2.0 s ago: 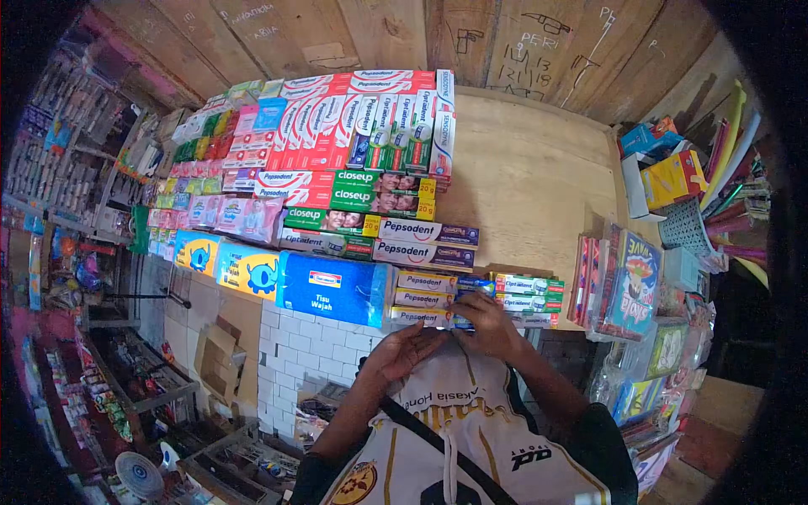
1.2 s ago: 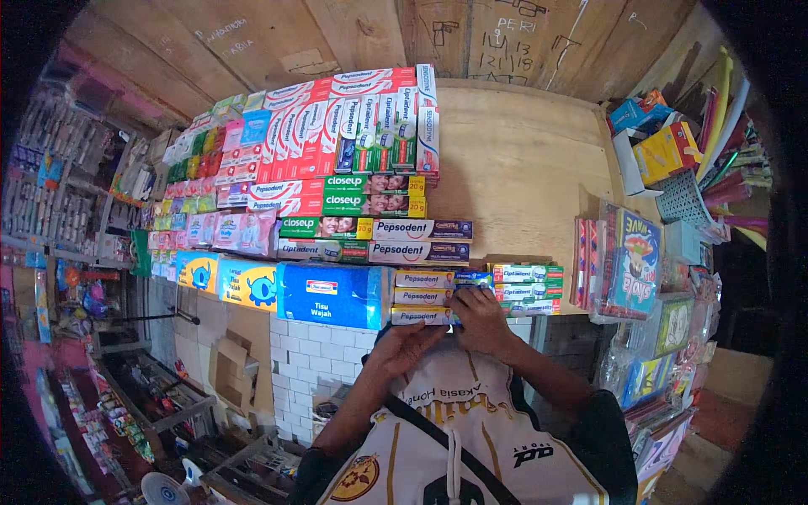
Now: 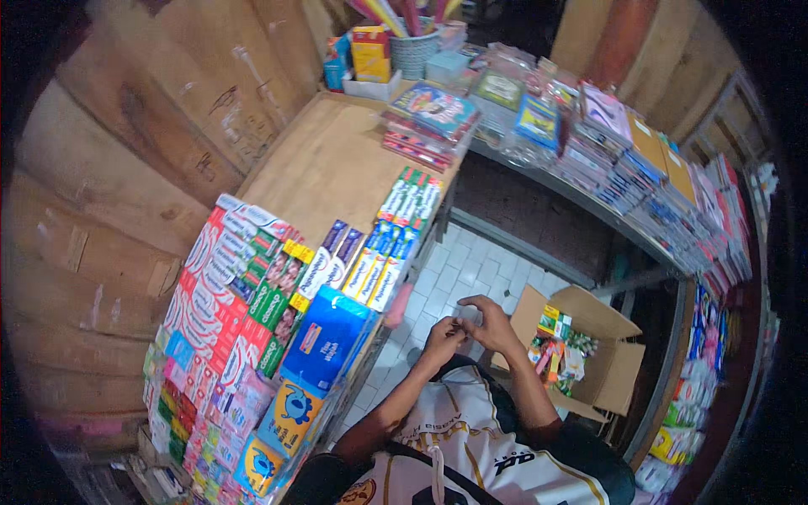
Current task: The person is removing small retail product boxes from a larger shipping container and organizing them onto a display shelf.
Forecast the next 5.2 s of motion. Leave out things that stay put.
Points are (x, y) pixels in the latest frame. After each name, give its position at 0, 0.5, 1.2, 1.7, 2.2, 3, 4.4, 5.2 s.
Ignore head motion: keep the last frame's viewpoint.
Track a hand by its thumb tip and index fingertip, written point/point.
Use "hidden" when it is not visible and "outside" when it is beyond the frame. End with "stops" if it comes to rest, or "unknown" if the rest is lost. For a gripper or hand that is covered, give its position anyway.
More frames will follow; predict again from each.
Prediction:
bunch of orange and pink toothpaste boxes: (553, 362) (553, 362) (553, 362) (554, 353) (570, 359) (516, 328) (357, 166) (368, 189)
left hand: (465, 329)/(465, 324) (512, 362)/(514, 356) (536, 363)/(534, 369) (540, 361)/(533, 354) (553, 362)/(544, 357) (495, 326)/(503, 320) (390, 194)/(376, 194) (375, 215)/(358, 206)
right hand: (466, 322)/(465, 304) (524, 360)/(524, 352) (534, 372)/(536, 372) (527, 373)/(537, 369) (536, 380)/(552, 365) (505, 349)/(520, 325) (391, 183)/(371, 171) (382, 206)/(363, 203)

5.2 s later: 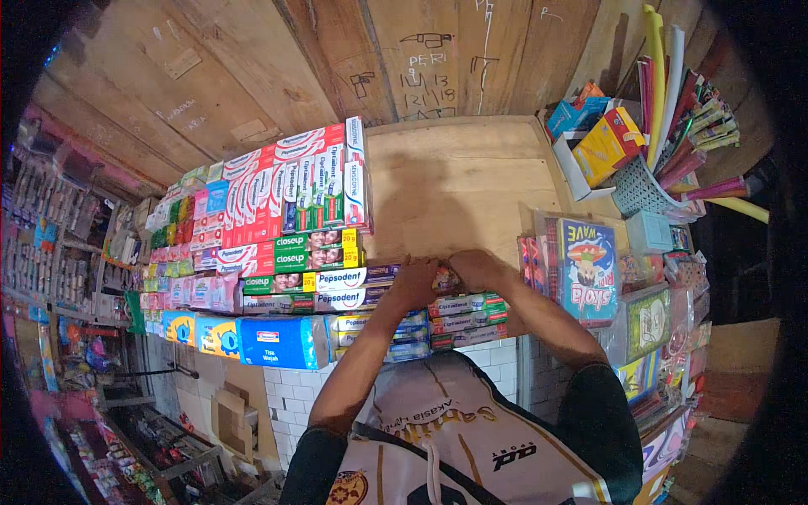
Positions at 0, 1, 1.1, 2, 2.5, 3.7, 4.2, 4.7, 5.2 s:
left hand: (440, 286)/(440, 262) (441, 288)/(445, 274) (439, 287)/(444, 274) (426, 299)/(431, 274) (426, 295)/(433, 273) (451, 290)/(455, 272) (447, 288)/(446, 268) (440, 323)/(444, 298) (379, 415)/(397, 400)
right hand: (453, 287)/(445, 265) (472, 281)/(470, 268) (473, 279)/(473, 272) (471, 274)/(475, 275) (472, 273)/(477, 275) (464, 345)/(461, 311) (461, 347)/(462, 307) (457, 321)/(472, 295) (426, 359)/(434, 351)

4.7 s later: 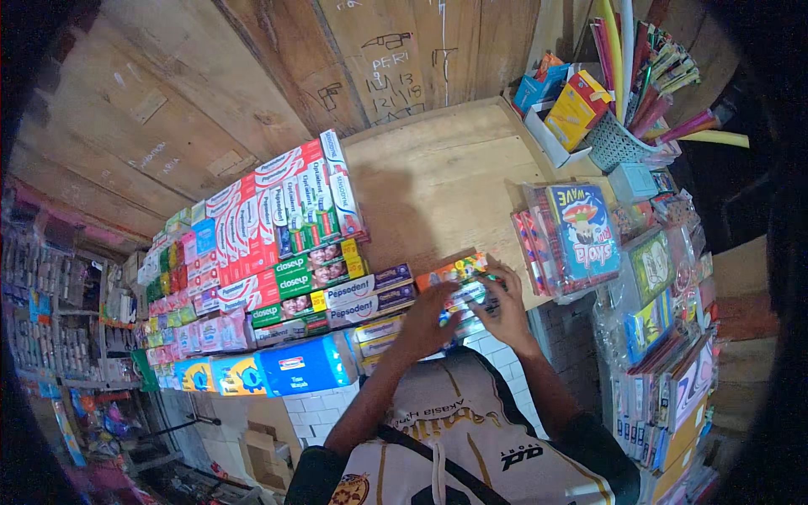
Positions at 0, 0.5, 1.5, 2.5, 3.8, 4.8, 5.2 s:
left hand: (459, 311)/(457, 286) (420, 416)/(434, 397) (410, 474)/(417, 470) (420, 475)/(422, 470) (455, 454)/(464, 450) (464, 454)/(469, 446) (462, 461)/(466, 457)
right hand: (474, 306)/(482, 278) (453, 350)/(459, 340) (414, 479)/(419, 477) (453, 468)/(451, 466) (458, 454)/(464, 452) (473, 446)/(471, 448) (455, 455)/(461, 449)

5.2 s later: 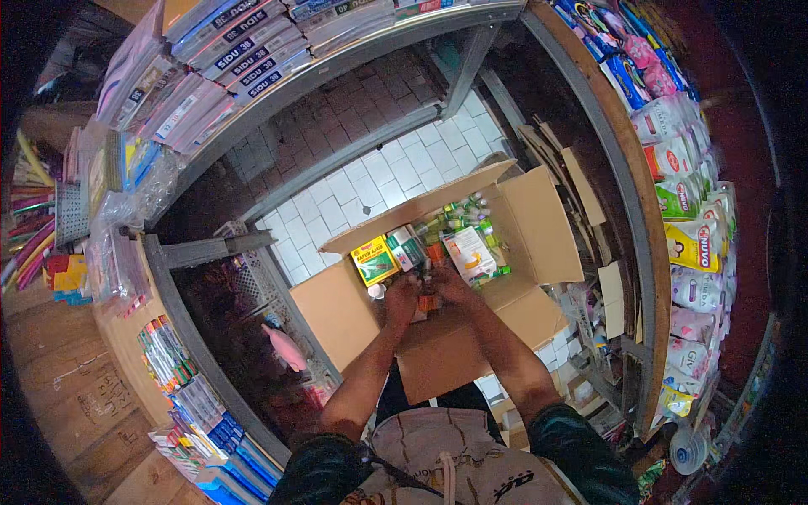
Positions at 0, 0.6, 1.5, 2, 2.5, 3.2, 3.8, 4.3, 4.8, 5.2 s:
pair of small green bottles with clear caps: (424, 280) (415, 300) (278, 439) outside (133, 464) (133, 413) (154, 415) stops
left hand: (419, 284)/(416, 277) (406, 287)/(405, 283) (283, 421)/(274, 410) (196, 503)/(185, 492) (134, 457)/(133, 454) (139, 408)/(144, 412) (149, 408)/(156, 415) (157, 406)/(164, 414) stops
right hand: (426, 284)/(420, 275) (427, 305)/(422, 293) (282, 419)/(290, 411) (207, 496)/(197, 486) (144, 453)/(142, 451) (140, 411)/(139, 414) (156, 409)/(158, 409) stops

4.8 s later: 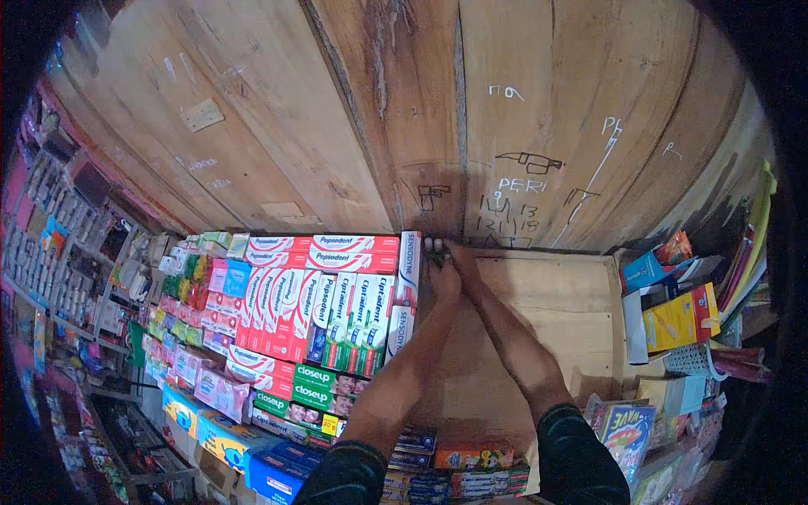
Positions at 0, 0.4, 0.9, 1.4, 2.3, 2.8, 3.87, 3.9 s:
left hand: (448, 254)/(437, 246) (447, 252)/(430, 250) (449, 257)/(438, 252) (473, 340)/(469, 330) outside outside stops
right hand: (443, 253)/(439, 242) (442, 253)/(439, 242) (445, 256)/(446, 238) (477, 276)/(477, 265) outside outside outside outside

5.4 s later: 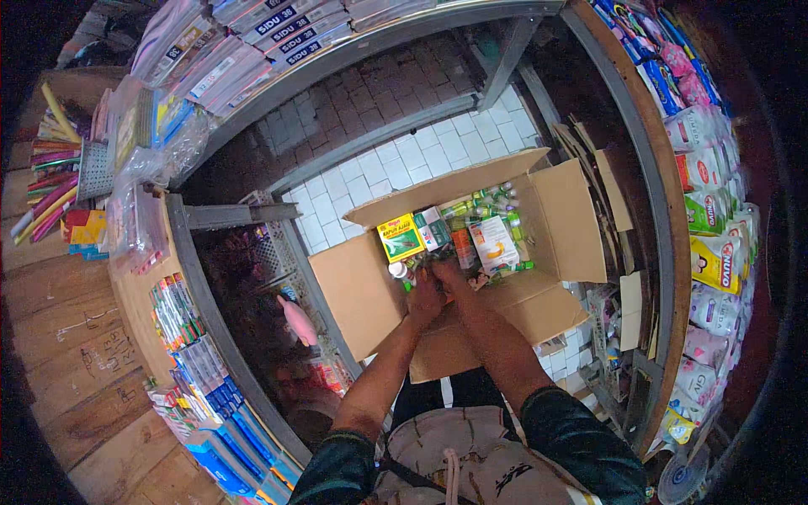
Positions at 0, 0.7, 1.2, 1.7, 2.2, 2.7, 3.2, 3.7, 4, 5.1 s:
pair of small green bottles with clear caps: hidden (450, 271) (431, 286) (342, 328) (188, 383) (148, 411) (125, 376) (145, 364) (151, 367) (155, 368)
left hand: (450, 289)/(431, 264) (457, 286)/(446, 264) (429, 284)/(419, 268) (341, 338)/(320, 314) (193, 396)/(178, 382) (153, 420)/(137, 414) (126, 381)/(123, 382) (144, 373)/(141, 373) (152, 373)/(150, 374) (159, 375)/(152, 371)
right hand: (429, 257)/(433, 252) (448, 259)/(447, 252) (443, 288)/(439, 280) (355, 345)/(350, 327) (209, 396)/(202, 380) (156, 407)/(150, 400) (130, 370)/(126, 369) (149, 358)/(145, 358) (152, 360)/(146, 360) (156, 365)/(152, 365)

